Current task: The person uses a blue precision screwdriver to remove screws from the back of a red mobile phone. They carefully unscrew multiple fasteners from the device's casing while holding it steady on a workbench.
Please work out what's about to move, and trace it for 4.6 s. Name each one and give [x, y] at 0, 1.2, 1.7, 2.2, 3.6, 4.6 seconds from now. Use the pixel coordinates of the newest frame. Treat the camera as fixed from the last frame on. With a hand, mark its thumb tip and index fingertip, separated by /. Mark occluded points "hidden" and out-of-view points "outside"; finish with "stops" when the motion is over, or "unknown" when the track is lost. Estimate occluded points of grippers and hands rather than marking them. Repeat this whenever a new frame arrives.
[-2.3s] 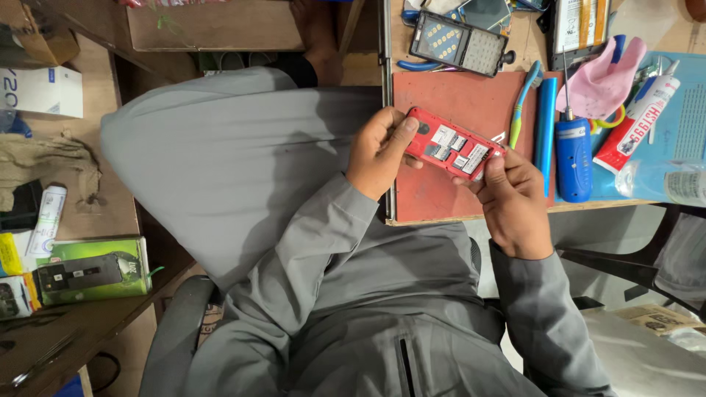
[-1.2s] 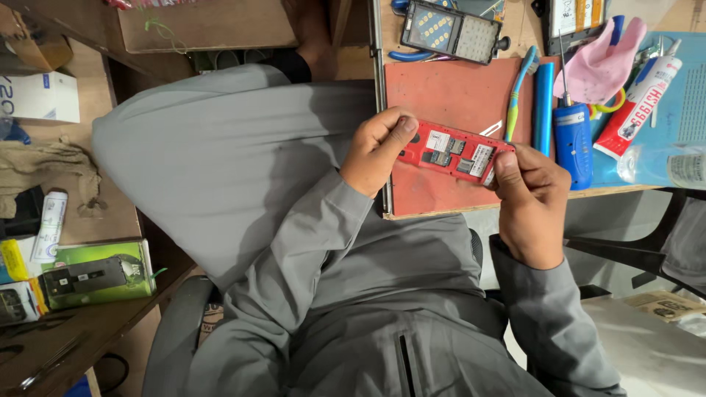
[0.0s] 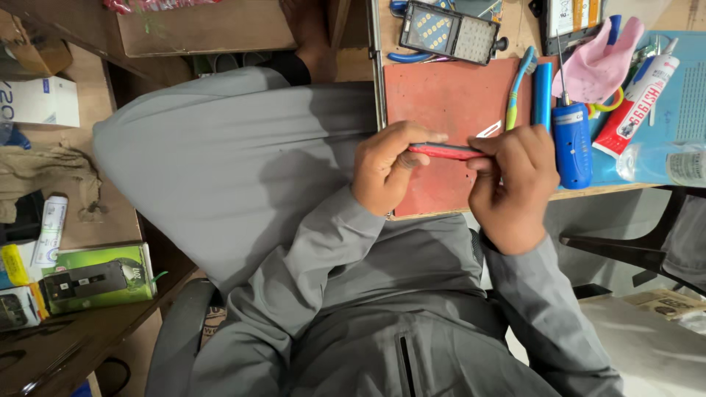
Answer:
red and black keypad phone: [456, 151] [457, 186] [458, 150] [455, 157] [460, 157] [453, 148]
left hand: [430, 153]/[437, 135] [443, 150]/[449, 140] [431, 148]/[430, 124] [428, 150]/[428, 136] [430, 151]/[431, 150] [433, 159]/[439, 151]
right hand: [475, 150]/[477, 146] [445, 166]/[418, 177] [502, 155]/[491, 162] [481, 171]/[485, 149] [507, 154]/[497, 151] [452, 177]/[454, 168]

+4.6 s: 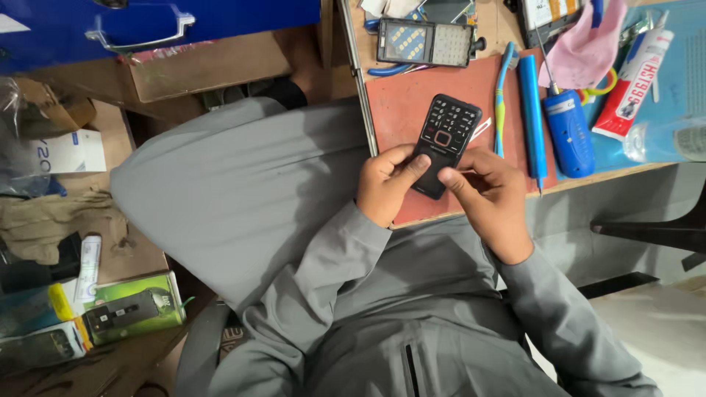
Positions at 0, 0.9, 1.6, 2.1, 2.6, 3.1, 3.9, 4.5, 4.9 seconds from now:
red and black keypad phone: [442, 144] [442, 166] [452, 167] [452, 174] [458, 170] [442, 182] [441, 169] [427, 161] [425, 151]
left hand: [425, 159]/[431, 149] [429, 174]/[429, 163] [426, 168]/[431, 152] [432, 176]/[435, 167] [439, 180]/[443, 149] [433, 183]/[437, 174] [431, 176]/[439, 151] [399, 157]/[401, 138] [401, 145]/[403, 142]
right hand: [444, 174]/[446, 164] [455, 169]/[452, 154] [458, 178]/[469, 156] [452, 185]/[464, 158] [458, 175]/[479, 154] [446, 183]/[461, 180] [451, 171]/[462, 157] [466, 164]/[465, 157] [454, 168]/[454, 153]

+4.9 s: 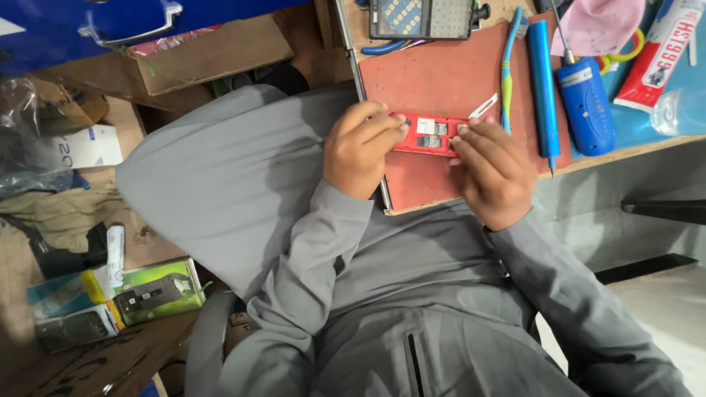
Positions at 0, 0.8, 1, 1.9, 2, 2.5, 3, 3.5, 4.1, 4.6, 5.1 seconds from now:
red and black keypad phone: [426, 135] [428, 128] [435, 129] stops
blue pen-shaped precision screwdriver: [544, 89] [544, 89] [544, 89] [544, 89] [544, 89] [544, 89] [544, 89] [565, 51] [573, 37] [636, 66] [572, 109]
left hand: [401, 129]/[402, 126] [410, 135]/[408, 128] [414, 126]/[424, 104] [414, 141]/[422, 115] [416, 127]/[423, 99] [414, 140]/[421, 106] [417, 139]/[423, 104] [415, 141]/[422, 109] [416, 144]/[425, 110] [416, 145]/[422, 109] [417, 137]/[424, 115]
right hand: [458, 151]/[457, 135] [449, 154]/[443, 131] [453, 158]/[448, 132] [496, 125]/[501, 115] [495, 124]/[501, 113] [508, 127]/[515, 118] [563, 127]/[557, 108] [550, 88]/[551, 85] [550, 72]/[554, 65] [578, 106]/[601, 73] [539, 120]/[570, 90]

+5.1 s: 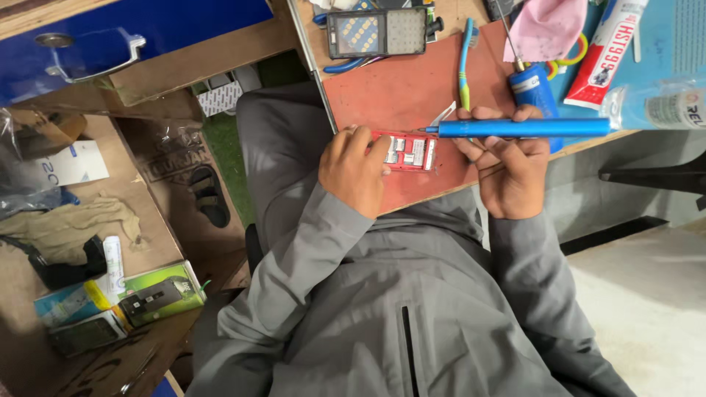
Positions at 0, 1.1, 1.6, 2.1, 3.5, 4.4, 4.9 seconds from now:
blue pen-shaped precision screwdriver: [521, 128] [526, 138] [546, 137] [528, 130] [471, 132] [472, 136] [495, 126]
left hand: [381, 160]/[385, 141] [407, 150]/[406, 141] [406, 152]/[405, 145] [399, 164]/[386, 127] [398, 167]/[390, 129] [397, 167]/[389, 129] [396, 165]/[396, 137]
right hand: [489, 141]/[514, 114] [496, 151]/[518, 122] [496, 148]/[526, 119] [500, 138]/[521, 115] [449, 139]/[467, 121] [449, 142]/[474, 121] [472, 131]/[503, 110]

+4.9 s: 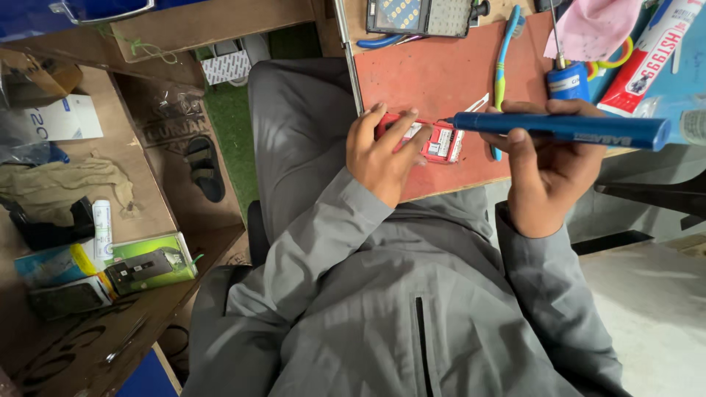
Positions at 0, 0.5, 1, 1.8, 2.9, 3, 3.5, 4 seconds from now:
blue pen-shaped precision screwdriver: [556, 127] [560, 125] [558, 126] [576, 128] [586, 142] [586, 142] [589, 144] [600, 156]
left hand: [420, 158]/[427, 128] [419, 155]/[427, 127] [419, 155]/[433, 126] [426, 154]/[418, 126] [423, 140]/[431, 132] [423, 140]/[433, 132] [425, 141]/[433, 133] [435, 143]/[442, 137]
right hand: [517, 131]/[555, 112] [520, 129]/[557, 110] [519, 127]/[555, 111] [537, 130]/[574, 107] [558, 142]/[593, 120] [557, 143]/[593, 121] [559, 146]/[595, 123] [567, 151]/[614, 134]

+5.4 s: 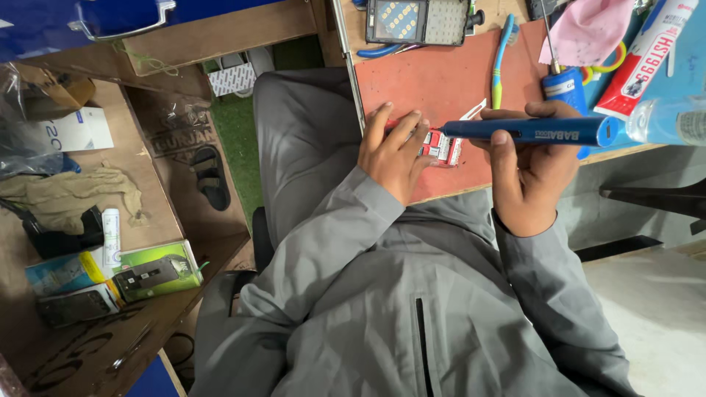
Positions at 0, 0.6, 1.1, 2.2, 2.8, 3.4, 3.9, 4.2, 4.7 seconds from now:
red and black keypad phone: [428, 143] [427, 144] [427, 144] [428, 145] [429, 146] [429, 145] [420, 144] [425, 140] [434, 124]
blue pen-shaped precision screwdriver: [526, 130] [516, 132] [506, 130] [505, 121] [502, 125] [500, 111] [607, 113] [525, 148] [499, 114]
left hand: [430, 160]/[425, 123] [432, 161]/[424, 123] [433, 162]/[424, 125] [433, 164]/[421, 127] [434, 164]/[422, 127] [432, 165]/[423, 127] [402, 171]/[420, 116] [399, 163]/[417, 122] [418, 137]/[411, 100]
right hand: [501, 131]/[532, 115] [492, 136]/[522, 118] [479, 132]/[506, 118] [471, 122]/[495, 108] [468, 130]/[485, 118] [472, 127]/[492, 105] [623, 118]/[611, 102] [489, 161]/[509, 145] [466, 143]/[477, 122]

